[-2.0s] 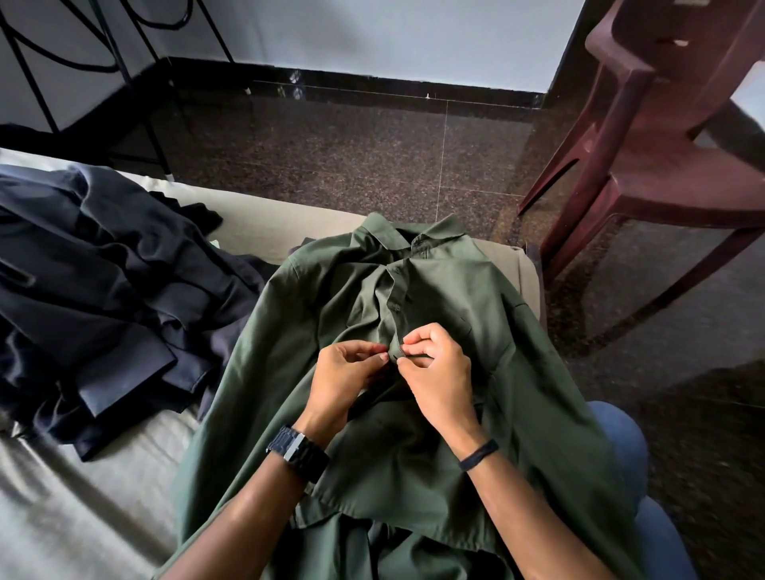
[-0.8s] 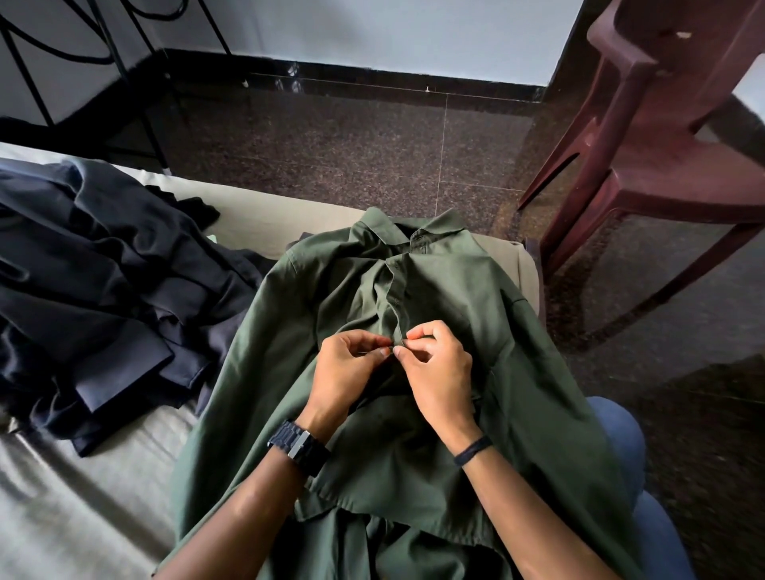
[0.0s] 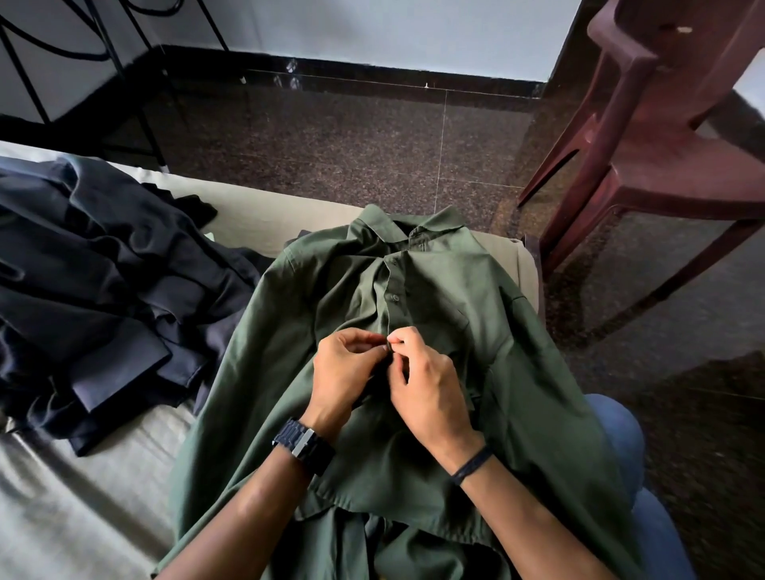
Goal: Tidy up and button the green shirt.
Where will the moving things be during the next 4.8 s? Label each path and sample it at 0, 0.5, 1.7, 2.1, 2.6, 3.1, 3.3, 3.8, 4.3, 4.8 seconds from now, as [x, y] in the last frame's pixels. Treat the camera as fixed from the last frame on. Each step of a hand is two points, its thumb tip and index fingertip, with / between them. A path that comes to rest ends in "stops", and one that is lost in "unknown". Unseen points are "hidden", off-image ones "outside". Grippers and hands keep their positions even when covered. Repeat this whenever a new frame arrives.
left hand: [389, 348]/[387, 343] [400, 343]/[391, 335] [375, 340]/[386, 322] [375, 345]/[383, 342] [374, 383]/[373, 368] [373, 351]/[378, 343] [378, 353]/[379, 350] [391, 345]/[390, 346] [387, 355]/[390, 350] [385, 354]/[389, 350]
right hand: [396, 353]/[391, 340] [401, 351]/[407, 339] [406, 383]/[391, 363] [416, 356]/[402, 353] [383, 376]/[402, 356] [409, 373]/[405, 364] [406, 364]/[407, 356] [410, 354]/[414, 338] [395, 355]/[404, 333] [394, 352]/[403, 330]

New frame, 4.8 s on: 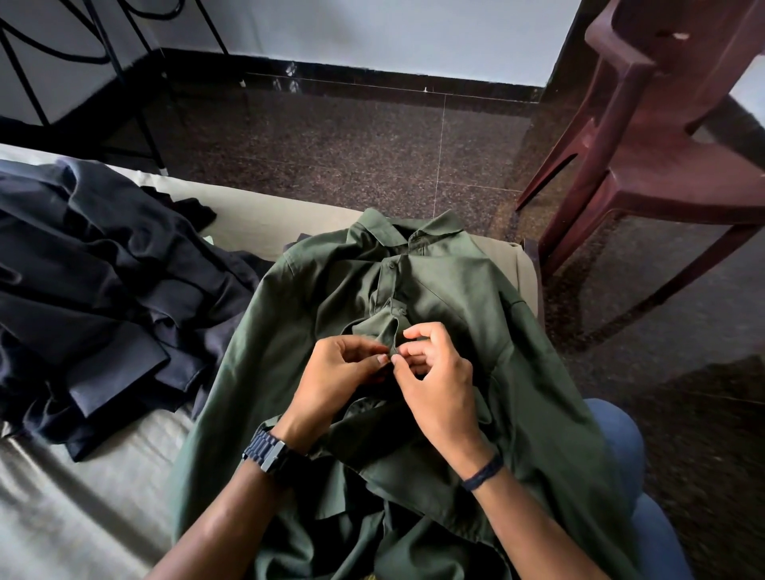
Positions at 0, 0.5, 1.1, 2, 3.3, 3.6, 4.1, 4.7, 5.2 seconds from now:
left hand: [385, 359]/[389, 355] [383, 356]/[385, 353] [387, 351]/[390, 351] [381, 353]/[380, 343] [402, 299]/[411, 293] [391, 310]/[403, 302] [372, 367]/[381, 361] [390, 381]/[388, 369] [392, 382]/[391, 380]
right hand: [394, 356]/[403, 335] [401, 351]/[405, 333] [390, 354]/[406, 333] [394, 358]/[411, 336] [411, 335]/[412, 317] [424, 404]/[398, 385] [393, 373]/[380, 366] [402, 385]/[400, 377] [410, 383]/[417, 371]

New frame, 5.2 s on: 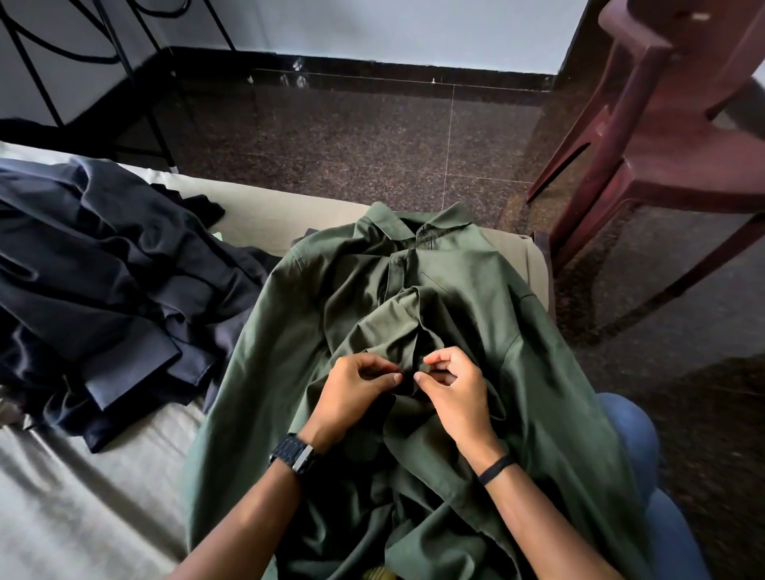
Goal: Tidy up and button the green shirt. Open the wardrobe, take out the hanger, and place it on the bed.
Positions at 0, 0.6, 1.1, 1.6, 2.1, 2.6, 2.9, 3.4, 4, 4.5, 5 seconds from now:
green button-up shirt: [406, 385] [411, 386] [410, 386] [411, 385] [407, 376] [401, 378] [402, 378] [407, 374] [412, 348] [412, 348] hidden
left hand: [399, 376]/[399, 374] [411, 353]/[413, 357] [413, 364]/[419, 347] [415, 355]/[422, 356] [403, 317]/[390, 269] [360, 379]/[366, 383] [396, 343]/[396, 337] [378, 310]/[362, 278] [575, 305]/[572, 268] outside outside
right hand: [418, 377]/[425, 365] [419, 362]/[432, 346] [423, 359]/[435, 344] [426, 352]/[446, 338] [437, 308]/[434, 283] [417, 407]/[412, 402] [404, 341]/[407, 337] [433, 326]/[462, 278] [563, 323]/[568, 305] [756, 373]/outside outside

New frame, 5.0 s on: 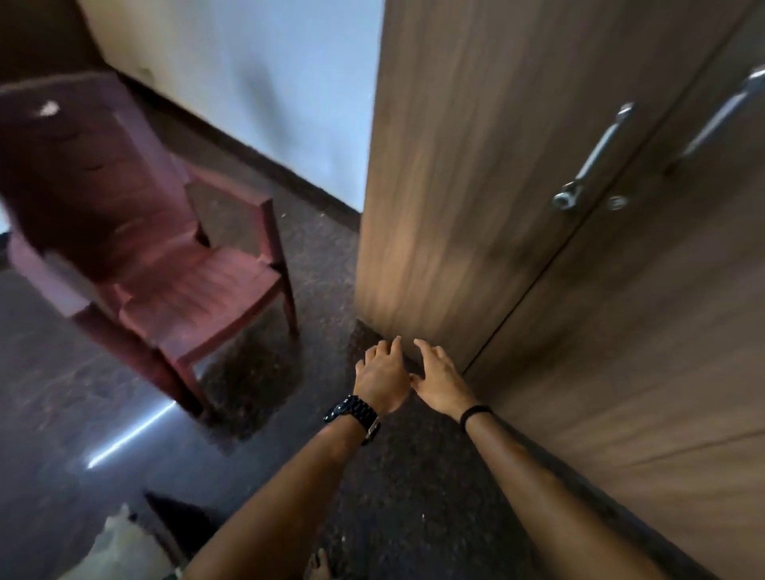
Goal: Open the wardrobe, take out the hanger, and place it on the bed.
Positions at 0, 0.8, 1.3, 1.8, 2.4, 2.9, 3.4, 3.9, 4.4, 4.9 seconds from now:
wooden wardrobe door with keyhole: [646, 317] [646, 317] outside outside outside outside outside outside stops
wooden wardrobe door with knob: [502, 161] [502, 161] [502, 161] [502, 161] [502, 161] [502, 161] [502, 161] [502, 161] [502, 161] [555, 8]
left hand: [409, 371]/[397, 331] [652, 121]/[662, 84] [663, 123]/[671, 89] [713, 210]/[758, 207] outside unknown
right hand: [410, 374]/[416, 337] [690, 129]/[728, 104] [694, 132]/[684, 131] outside/[762, 244] unknown

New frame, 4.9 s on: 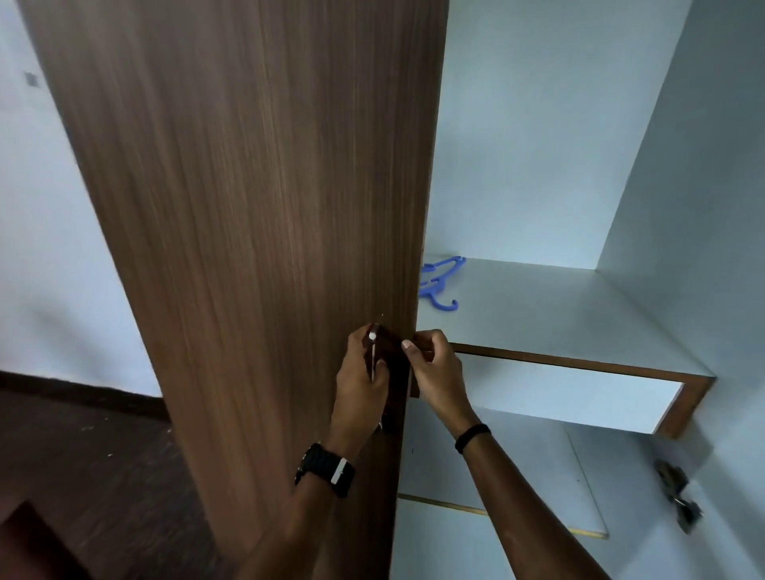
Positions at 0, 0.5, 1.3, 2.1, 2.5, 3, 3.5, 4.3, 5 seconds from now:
wooden wardrobe door with knob: [269, 263] [163, 359] outside outside [7, 327] stops
bunch of blue and green plastic hangers: [439, 282] [439, 282] [439, 282] [439, 282] [439, 282] [439, 282] [439, 282] [349, 265] [358, 258]
left hand: [380, 359]/[379, 323] [141, 546]/[136, 479] outside outside outside [272, 310]/[273, 298] [308, 259]/[277, 253] [341, 273]/[318, 258] [341, 270]/[338, 271]
right hand: [405, 341]/[409, 337] outside/[189, 542] outside outside outside [309, 306]/[305, 290] [391, 278]/[403, 289] [359, 275]/[399, 270] [387, 255]/[370, 264]

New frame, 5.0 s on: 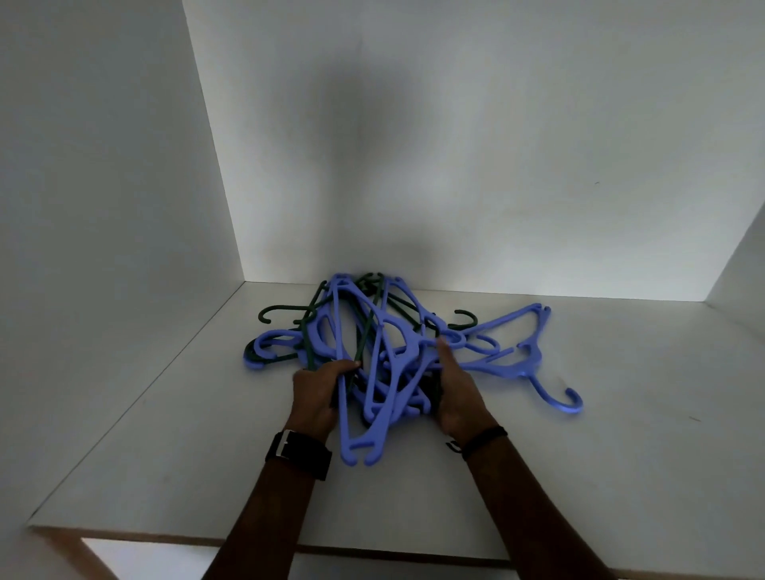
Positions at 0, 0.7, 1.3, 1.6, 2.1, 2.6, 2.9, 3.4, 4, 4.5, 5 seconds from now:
bunch of blue and green plastic hangers: [388, 349] [384, 341] [387, 336] [389, 340] [385, 358] [277, 382] outside hidden hidden hidden hidden
left hand: [356, 366]/[348, 362] [369, 354]/[353, 358] [390, 354]/[354, 334] [395, 362]/[367, 355] [384, 401]/[337, 361] [354, 545]/[149, 492] unknown
right hand: [440, 337]/[407, 351] [434, 339]/[429, 348] [436, 330]/[424, 361] [414, 337]/[405, 343] [404, 397]/[409, 382] [366, 537]/[368, 464] outside unknown

